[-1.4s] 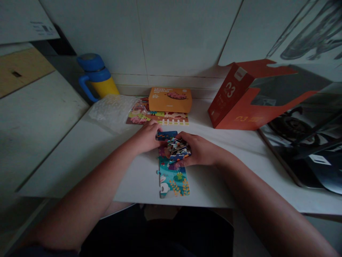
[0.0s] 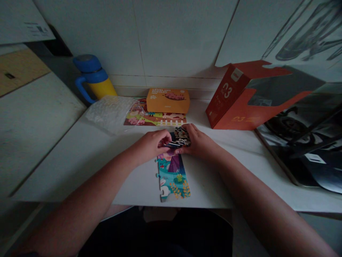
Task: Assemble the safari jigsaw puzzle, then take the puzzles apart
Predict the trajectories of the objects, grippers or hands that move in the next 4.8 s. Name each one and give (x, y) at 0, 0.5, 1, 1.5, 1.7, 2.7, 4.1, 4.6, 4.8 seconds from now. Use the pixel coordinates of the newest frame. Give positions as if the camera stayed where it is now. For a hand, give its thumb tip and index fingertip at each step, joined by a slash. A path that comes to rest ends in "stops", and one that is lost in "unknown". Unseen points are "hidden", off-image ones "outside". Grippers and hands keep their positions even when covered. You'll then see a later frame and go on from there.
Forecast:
stack of jigsaw puzzle pieces: (179, 138) (180, 139) (180, 145) (180, 142) (180, 143) (184, 132) (185, 134) (181, 144) (180, 147)
left hand: (169, 148)/(169, 143) (167, 140)/(170, 134) (170, 145)/(168, 134) (167, 140)/(174, 136) (167, 139)/(170, 132) (171, 142)/(169, 144) (169, 153)/(166, 139) (168, 148)/(162, 138) (165, 145)/(162, 138)
right hand: (175, 151)/(179, 130) (176, 151)/(178, 131) (179, 161)/(177, 140) (178, 158)/(178, 132) (177, 158)/(176, 136) (178, 145)/(185, 125) (179, 146)/(183, 125) (178, 161)/(176, 137) (179, 164)/(175, 141)

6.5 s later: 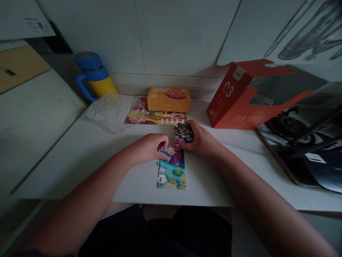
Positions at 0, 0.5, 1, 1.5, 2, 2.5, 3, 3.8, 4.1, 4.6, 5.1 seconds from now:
stack of jigsaw puzzle pieces: (184, 133) (183, 134) (183, 136) (189, 129) (189, 128) (191, 126) (190, 128) (181, 140) (186, 128) (185, 134) (182, 140)
teal and purple jigsaw puzzle section: (172, 169) (172, 169) (172, 169) (176, 165) (174, 153) (175, 149) (173, 153) stops
left hand: (168, 158)/(165, 149) (171, 152)/(171, 151) (175, 146)/(172, 135) (170, 184)/(182, 155) (172, 170)/(174, 147) (172, 160)/(178, 145) (168, 141)/(169, 140) (169, 141)/(173, 127) (169, 161)/(172, 139) (166, 160)/(167, 149) (169, 145)/(170, 140)
right hand: (177, 147)/(183, 125) (177, 151)/(181, 125) (178, 149)/(179, 128) (182, 140)/(188, 121) (182, 140)/(188, 120) (182, 139)/(190, 120) (182, 143)/(187, 121) (181, 159)/(178, 133) (183, 141)/(188, 121) (183, 147)/(183, 126) (184, 155)/(179, 134)

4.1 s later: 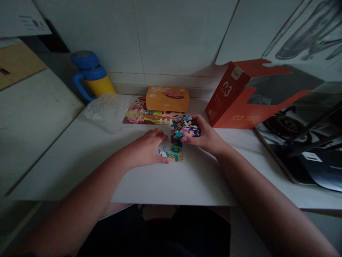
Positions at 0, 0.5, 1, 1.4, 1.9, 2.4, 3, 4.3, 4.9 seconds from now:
stack of jigsaw puzzle pieces: (185, 128) (183, 134) (181, 140) (183, 133) (187, 124) (187, 124) (189, 124) (182, 131) (189, 122)
teal and purple jigsaw puzzle section: (173, 153) (173, 153) (173, 153) (173, 153) (175, 151) (172, 153) (171, 157) (176, 157) (177, 160)
left hand: (168, 161)/(170, 139) (165, 160)/(166, 149) (168, 145)/(168, 140) (168, 140)/(169, 129) (177, 147)/(174, 131) (174, 150)/(175, 132) (172, 145)/(170, 136) (174, 145)/(170, 136) (176, 144)/(173, 145)
right hand: (182, 141)/(187, 121) (181, 147)/(182, 126) (182, 155)/(178, 134) (183, 146)/(182, 127) (183, 131)/(188, 120) (183, 131)/(189, 120) (183, 132)/(190, 120) (176, 143)/(182, 120) (180, 133)/(191, 115)

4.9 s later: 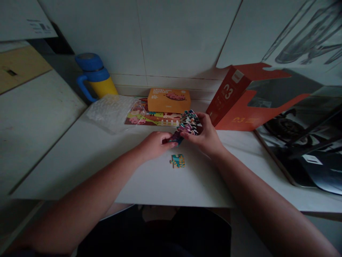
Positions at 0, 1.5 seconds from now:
stack of jigsaw puzzle pieces: (190, 124) (185, 129)
left hand: (177, 145)/(174, 146) (172, 136)/(169, 138)
right hand: (181, 135)/(192, 116) (185, 142)/(187, 120)

